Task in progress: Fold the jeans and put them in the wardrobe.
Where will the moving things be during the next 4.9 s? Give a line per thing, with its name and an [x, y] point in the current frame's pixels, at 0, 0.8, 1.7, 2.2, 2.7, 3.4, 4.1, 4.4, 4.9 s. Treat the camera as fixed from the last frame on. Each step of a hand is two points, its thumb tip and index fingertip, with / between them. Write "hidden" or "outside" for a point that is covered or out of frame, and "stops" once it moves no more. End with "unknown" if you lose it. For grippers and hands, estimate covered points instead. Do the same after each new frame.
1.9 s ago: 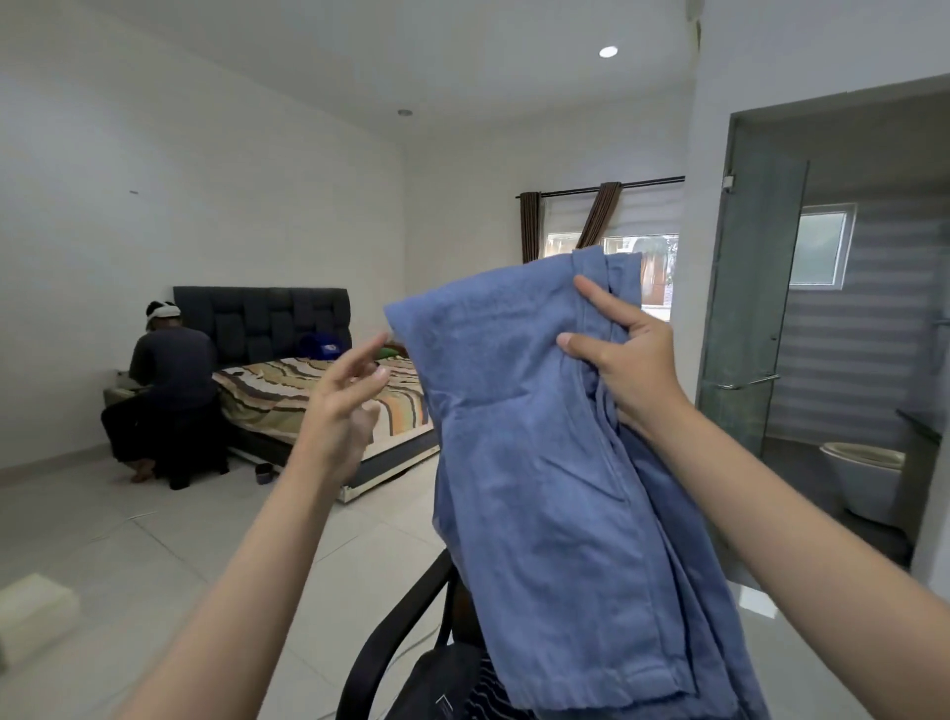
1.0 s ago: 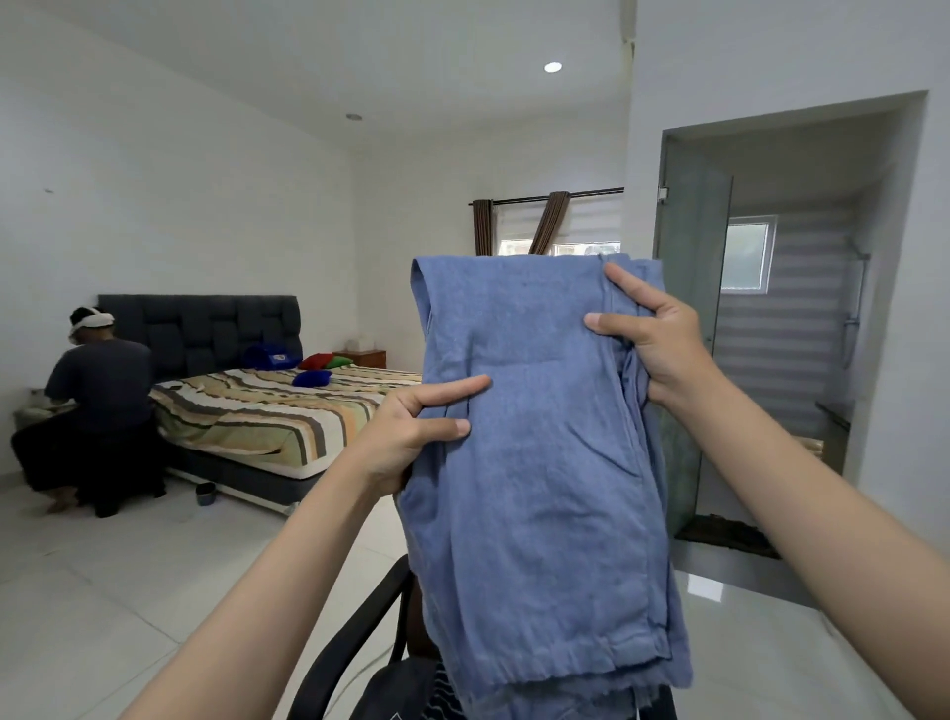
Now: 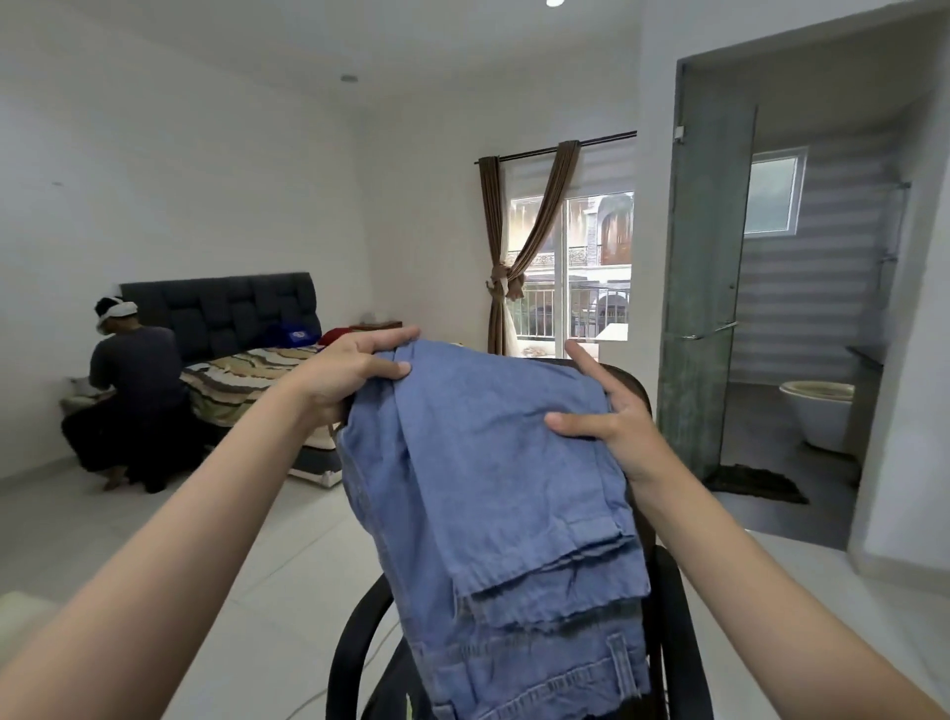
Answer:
blue jeans: [502, 527] [498, 541] [457, 527] [471, 499] [443, 474] [438, 515] [350, 538] [337, 549] [314, 563]
left hand: [409, 370]/[423, 333] [403, 447]/[408, 413] [374, 426]/[354, 359] [384, 462]/[380, 413] [352, 417]/[336, 368] [358, 435]/[367, 446] [370, 510]/[375, 503] [372, 527]/[375, 521] [335, 561]/[333, 545]
right hand: [541, 434]/[556, 344] [537, 404]/[543, 376] [509, 454]/[525, 377] [498, 411]/[508, 370] [496, 399]/[504, 360] [425, 462]/[432, 428] [427, 470]/[407, 475] [394, 497]/[375, 543] [364, 554]/[359, 515]

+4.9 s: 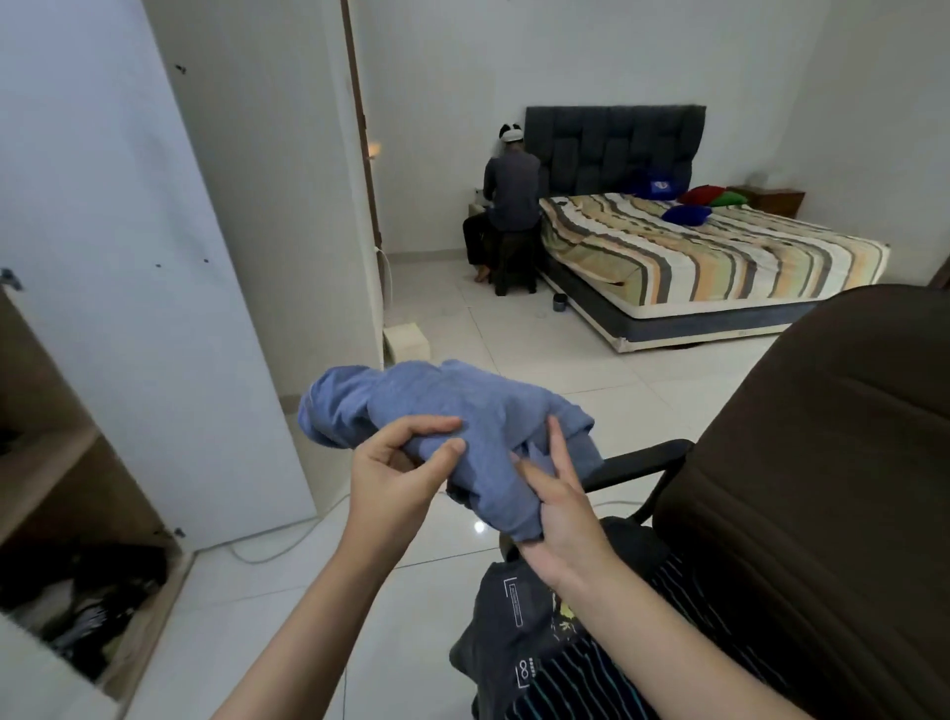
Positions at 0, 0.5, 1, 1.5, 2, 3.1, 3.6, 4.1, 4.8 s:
blue jeans: [453, 428] [470, 446] [246, 417] [52, 337] outside outside outside outside outside
left hand: [464, 440]/[462, 425] [389, 468]/[391, 447] [249, 421]/[207, 371] [42, 369]/outside outside outside outside outside outside
right hand: [505, 451]/[539, 405] [474, 478]/[515, 394] [340, 402]/[337, 397] [154, 335]/[164, 276] [54, 242]/[46, 198] outside outside outside outside

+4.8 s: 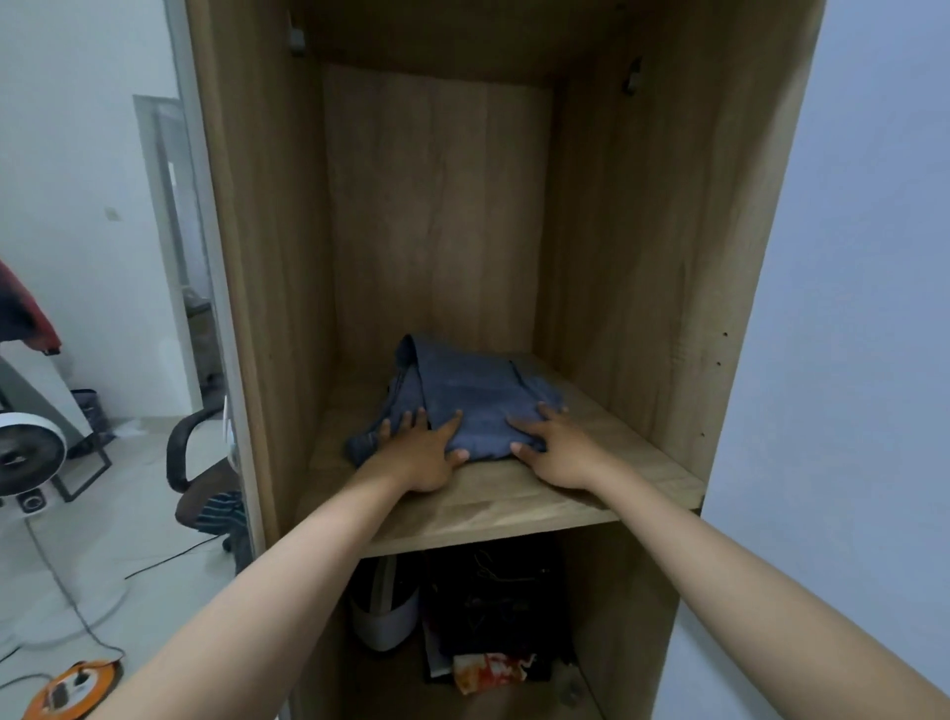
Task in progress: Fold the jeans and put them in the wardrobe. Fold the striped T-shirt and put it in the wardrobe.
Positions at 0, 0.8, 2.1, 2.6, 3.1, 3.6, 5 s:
right hand: [509, 441]/[510, 413] [531, 469]/[544, 423] unknown

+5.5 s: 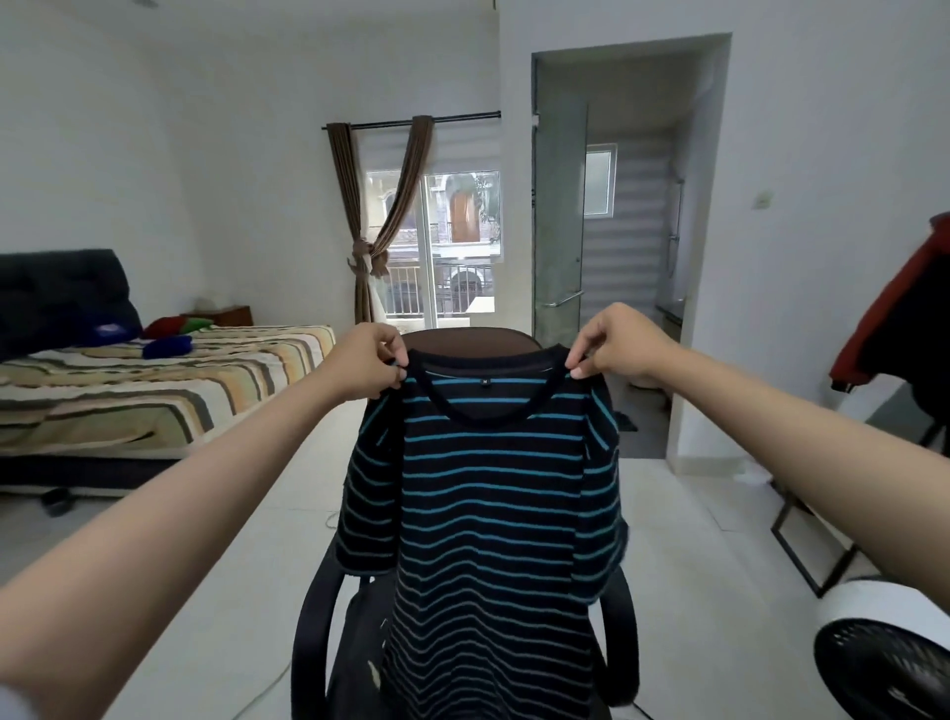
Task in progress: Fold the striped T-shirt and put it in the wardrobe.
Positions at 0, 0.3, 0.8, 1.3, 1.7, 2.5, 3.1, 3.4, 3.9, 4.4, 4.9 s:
black T-shirt with blue stripes: [487, 534] [525, 534] [546, 535] [546, 568] [532, 563] [531, 556] [514, 553] [522, 551] [541, 541] [495, 469] [461, 403]
left hand: [401, 372]/[400, 365] [425, 367]/[428, 362] [438, 362]/[424, 343] [425, 389]/[435, 374] [443, 381]/[421, 355] [443, 376]/[438, 363] [421, 371]/[414, 348] [420, 369]/[438, 354] [434, 373]/[453, 360] [431, 360]/[449, 348] [418, 335]/[431, 328]
right hand: [570, 378]/[566, 367] [598, 364]/[592, 367] [586, 369]/[609, 349] [579, 394]/[579, 371] [573, 384]/[583, 357] [576, 376]/[569, 358] [561, 360]/[553, 341] [562, 369]/[551, 352] [554, 367]/[546, 353] [526, 357]/[518, 346] [494, 331]/[490, 321]

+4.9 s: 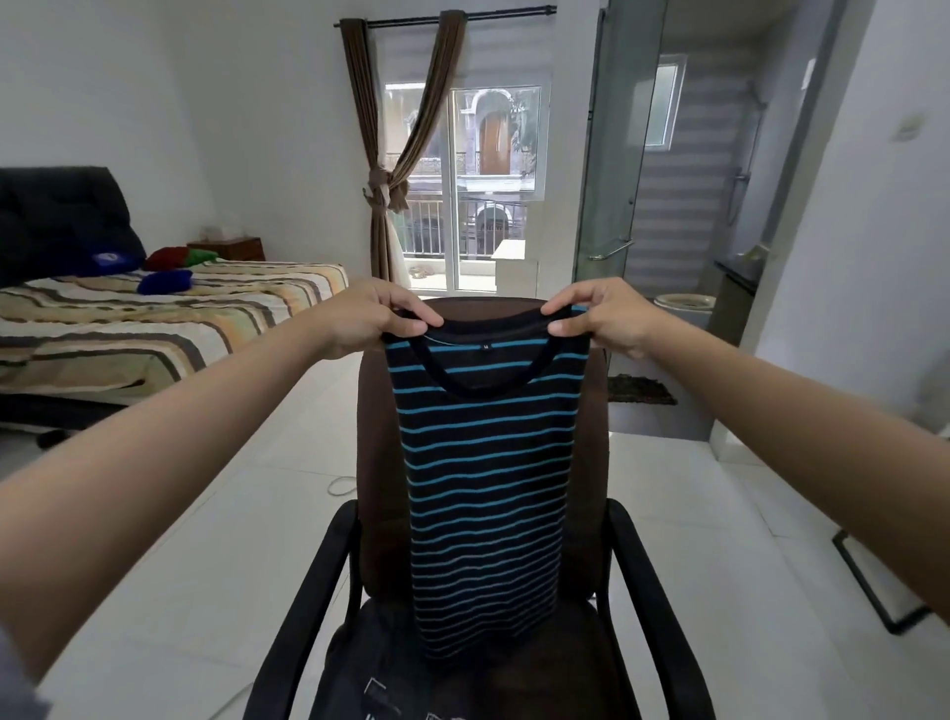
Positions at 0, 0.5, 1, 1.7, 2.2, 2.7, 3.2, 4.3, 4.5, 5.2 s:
black T-shirt with blue stripes: [487, 475] [495, 548] outside outside outside outside outside outside outside outside
left hand: [418, 332]/[441, 324] [432, 481]/[455, 480] outside outside [442, 695]/[453, 672] [439, 692]/[434, 684] [438, 701]/[427, 677] [445, 701]/[426, 696] [448, 687]/[441, 680] [424, 696]/[426, 676]
right hand: [548, 331]/[544, 314] [569, 485]/[560, 471] outside outside [548, 694]/[545, 683] [537, 696]/[539, 686] [540, 692]/[547, 666] outside/[557, 707] [540, 706]/[547, 705] [548, 702]/[542, 671]

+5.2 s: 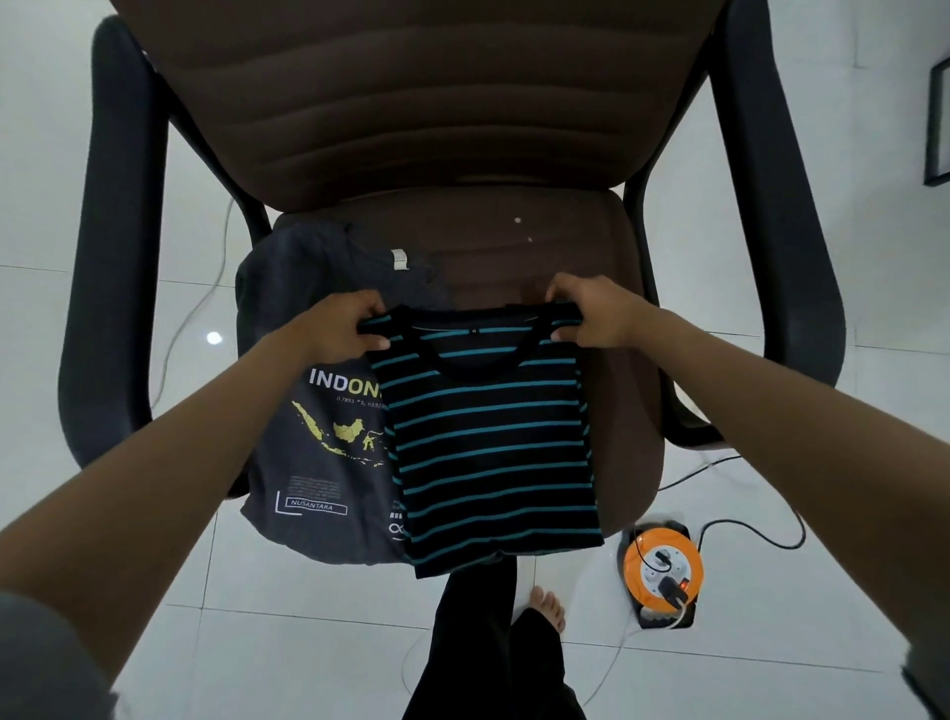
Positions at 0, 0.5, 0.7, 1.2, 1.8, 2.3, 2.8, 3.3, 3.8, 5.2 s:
black T-shirt with blue stripes: [490, 441] [484, 439] [486, 438] [489, 438] [487, 438] [486, 439] [484, 444] [358, 666] hidden hidden
left hand: [384, 345]/[382, 324] [404, 363]/[368, 340] [414, 378]/[384, 367] [410, 362]/[406, 368] [413, 400]/[385, 387] [402, 398]/[405, 386] [401, 410]/[398, 366] outside unknown
right hand: [555, 337]/[549, 301] [543, 337]/[576, 307] [546, 363]/[574, 334] [546, 366]/[571, 344] [550, 380]/[585, 361] [536, 391]/[543, 373] [554, 400]/[552, 335] [570, 587]/[564, 450] unknown

